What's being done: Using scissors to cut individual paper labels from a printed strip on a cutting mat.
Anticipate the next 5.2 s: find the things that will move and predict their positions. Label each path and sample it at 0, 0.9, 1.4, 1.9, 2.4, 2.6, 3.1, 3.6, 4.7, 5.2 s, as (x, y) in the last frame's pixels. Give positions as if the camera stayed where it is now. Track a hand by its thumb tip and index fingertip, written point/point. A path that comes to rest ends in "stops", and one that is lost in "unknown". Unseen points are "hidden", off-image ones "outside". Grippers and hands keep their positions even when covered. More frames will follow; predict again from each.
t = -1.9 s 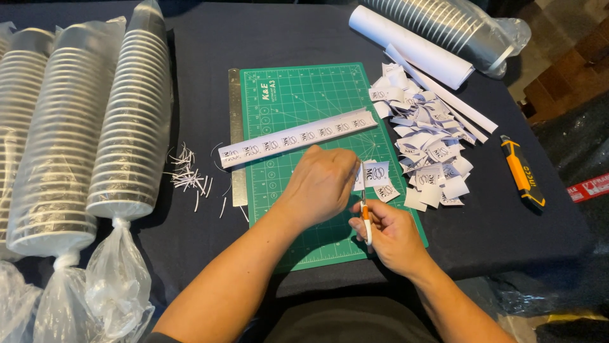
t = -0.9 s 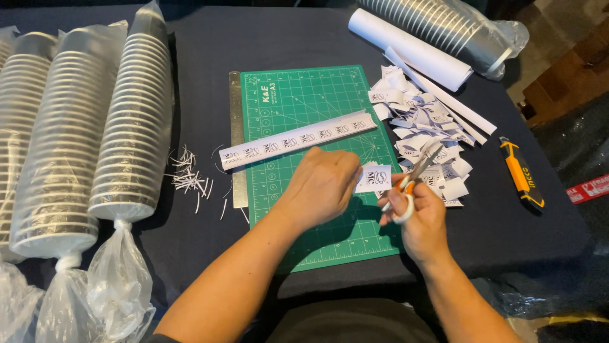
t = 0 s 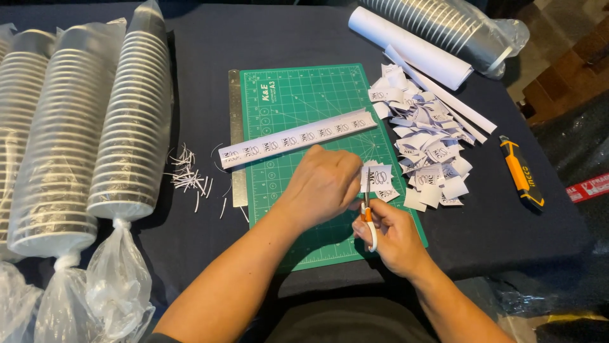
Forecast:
orange and white scissors: (367, 212) (366, 213) (364, 213) (364, 213) (388, 200) (400, 192) (393, 201) (372, 207) stops
short printed label strip: (367, 179) (367, 179) (364, 178) (359, 178) (363, 182) (376, 184) (364, 165) (370, 169) stops
left hand: (360, 173)/(348, 179) (357, 171)/(347, 179) (357, 168)/(347, 179) (357, 169)/(346, 180) (355, 179)/(353, 183) (370, 190)/(377, 179) (356, 165)/(360, 167) (362, 174)/(364, 170) (365, 173)/(363, 177) (361, 172)/(364, 177)
right hand: (354, 224)/(354, 223) (352, 223)/(351, 217) (351, 223)/(350, 211) (351, 223)/(348, 210) (370, 203)/(371, 191) (376, 196)/(386, 181) (379, 206)/(373, 195) (359, 217)/(356, 204) stops

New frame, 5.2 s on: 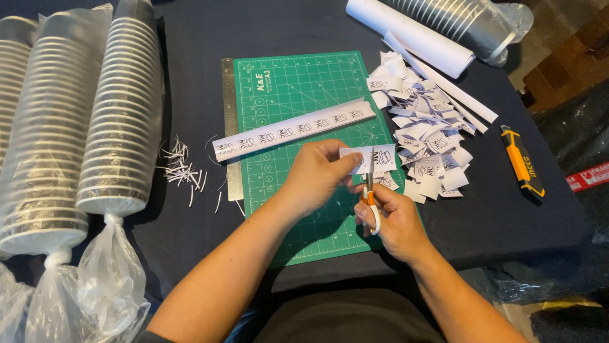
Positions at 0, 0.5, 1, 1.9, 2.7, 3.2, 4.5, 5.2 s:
orange and white scissors: (370, 197) (370, 199) (370, 199) (369, 200) (477, 211) (486, 209) stops
long printed label strip: (293, 129) (293, 129) (293, 129) (293, 129) (293, 129) (293, 129) (295, 131) (304, 136)
small bunch of cut paper labels: (383, 180) (383, 180) (383, 180) (383, 180) (401, 178) (436, 152) (414, 151) (414, 151)
left hand: (360, 164)/(363, 169) (360, 164)/(363, 170) (361, 165)/(363, 171) (356, 164)/(359, 169) (376, 199)/(354, 148) (423, 169)/(405, 120) (319, 125)/(314, 129) (329, 131)/(325, 138)
right hand: (356, 207)/(352, 195) (355, 208)/(352, 194) (354, 210)/(352, 195) (354, 207)/(355, 199) (460, 209)/(461, 199) (467, 209)/(466, 200) (463, 212)/(459, 200) (464, 211)/(460, 200)

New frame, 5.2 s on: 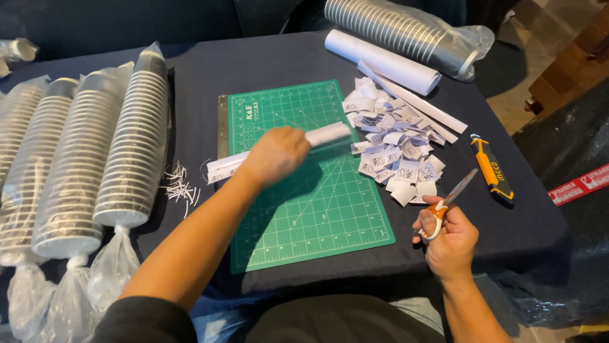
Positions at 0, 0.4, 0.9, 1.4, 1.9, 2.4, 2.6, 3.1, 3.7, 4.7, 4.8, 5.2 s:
orange and white scissors: (442, 208) (439, 208) (436, 207) (431, 204) (422, 203) (414, 206) (406, 197) (342, 211) (335, 203) stops
long printed label strip: (279, 152) (283, 180) (281, 184) (280, 182) (276, 187) (279, 182) (268, 178) (258, 179) (255, 182) stops
left hand: (303, 146)/(299, 152) (313, 175)/(305, 169) (307, 170)/(303, 172) (303, 169)/(299, 171) (308, 174)/(305, 174) (326, 171)/(326, 173) (312, 161)/(315, 164) (305, 161)/(304, 165) (305, 163)/(303, 170) (309, 171)/(305, 172) stops
right hand: (424, 210)/(423, 201) (421, 209)/(424, 198) (418, 209)/(422, 198) (415, 207)/(417, 194) (400, 207)/(413, 183) (392, 207)/(403, 194) (399, 209)/(401, 187) (330, 222)/(329, 207) (322, 214)/(323, 202) stops

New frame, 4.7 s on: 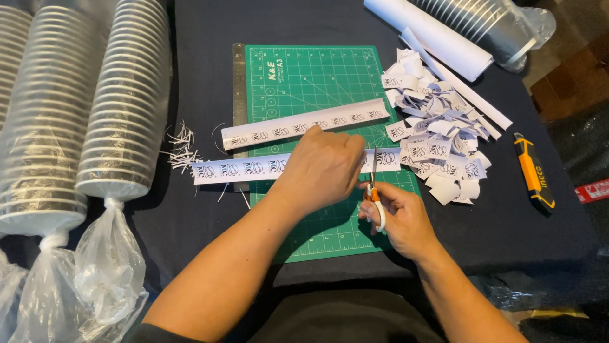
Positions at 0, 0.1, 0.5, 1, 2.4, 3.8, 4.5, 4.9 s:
orange and white scissors: (374, 193) (373, 194) (373, 194) (372, 195) (399, 177) (409, 201) (382, 201) (382, 201)
long printed label strip: (296, 166) (296, 166) (297, 168) (296, 168) (291, 169) (329, 154) (330, 162) (331, 162)
left hand: (358, 157)/(351, 158) (359, 157)/(350, 158) (357, 154)/(349, 160) (357, 154)/(349, 160) (363, 166)/(358, 169) (369, 147)/(353, 156) (372, 154)/(351, 168) (372, 154)/(353, 168)
right hand: (360, 206)/(358, 190) (360, 205)/(358, 190) (359, 205)/(359, 188) (357, 205)/(358, 190) (379, 182)/(383, 169) (393, 212)/(387, 195) (364, 208)/(363, 203) (365, 209)/(365, 206)

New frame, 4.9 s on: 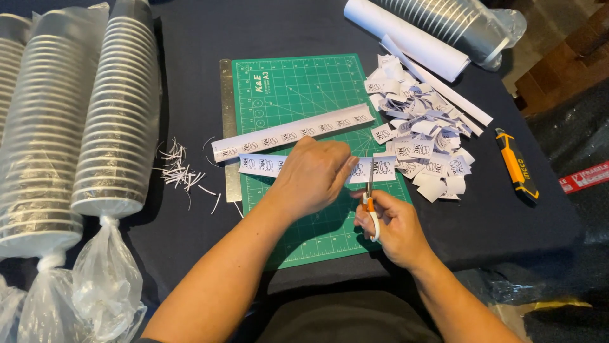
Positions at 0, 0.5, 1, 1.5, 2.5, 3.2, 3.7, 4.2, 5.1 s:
orange and white scissors: (370, 203) (370, 203) (368, 204) (367, 204) (400, 188) (370, 207) (369, 207) (368, 208) (379, 201)
right hand: (354, 212)/(354, 209) (355, 212)/(354, 205) (355, 213)/(353, 199) (354, 214)/(354, 202) (383, 196)/(385, 183) (357, 219)/(354, 206) (357, 218)/(355, 205) (354, 218)/(353, 205) (364, 209)/(365, 199)

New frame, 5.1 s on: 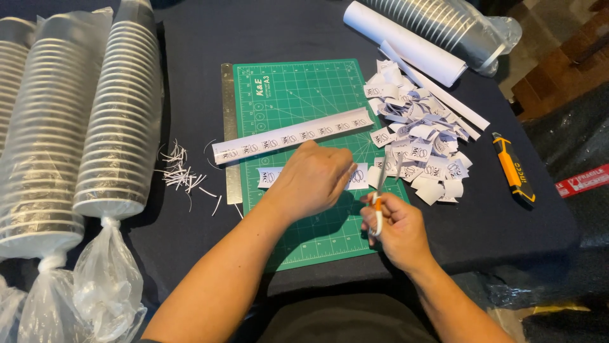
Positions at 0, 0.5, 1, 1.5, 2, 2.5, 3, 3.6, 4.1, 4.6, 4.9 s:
orange and white scissors: (378, 203) (412, 171) (372, 215) (370, 210) (370, 210) (368, 209) (367, 210) (379, 200) (411, 174) (372, 216) (368, 210)
long printed label strip: (313, 176) (334, 173) (332, 170) (335, 176) (335, 176) (334, 175) (325, 174) (322, 176) (354, 177) stops
right hand: (363, 211)/(364, 202) (391, 172)/(401, 160) (358, 226)/(354, 210) (357, 220)/(353, 208) (356, 220)/(353, 209) (354, 220)/(354, 209) (354, 220)/(353, 210) (364, 207)/(364, 198) (388, 178)/(397, 165) (360, 226)/(357, 212) (356, 221)/(352, 207)

